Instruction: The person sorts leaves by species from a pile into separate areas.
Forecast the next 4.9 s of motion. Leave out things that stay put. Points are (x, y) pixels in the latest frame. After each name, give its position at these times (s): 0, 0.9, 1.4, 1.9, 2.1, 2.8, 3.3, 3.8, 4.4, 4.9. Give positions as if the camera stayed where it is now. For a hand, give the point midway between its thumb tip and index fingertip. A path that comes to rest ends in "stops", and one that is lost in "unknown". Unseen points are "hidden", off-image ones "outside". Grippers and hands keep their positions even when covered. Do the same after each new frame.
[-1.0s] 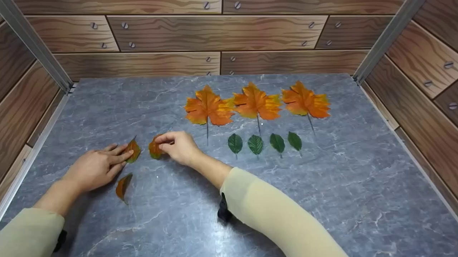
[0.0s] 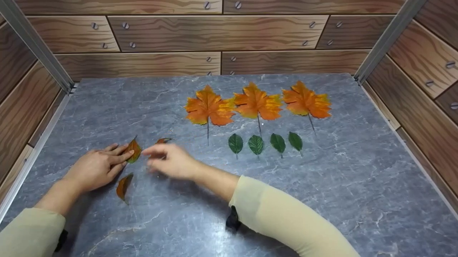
small oval orange-green leaf: (124, 187) (123, 186) (131, 183) (157, 163) (166, 155) (183, 150) stops
right hand: (155, 161) (133, 196) (143, 188) (167, 164) (176, 156) (194, 141) stops

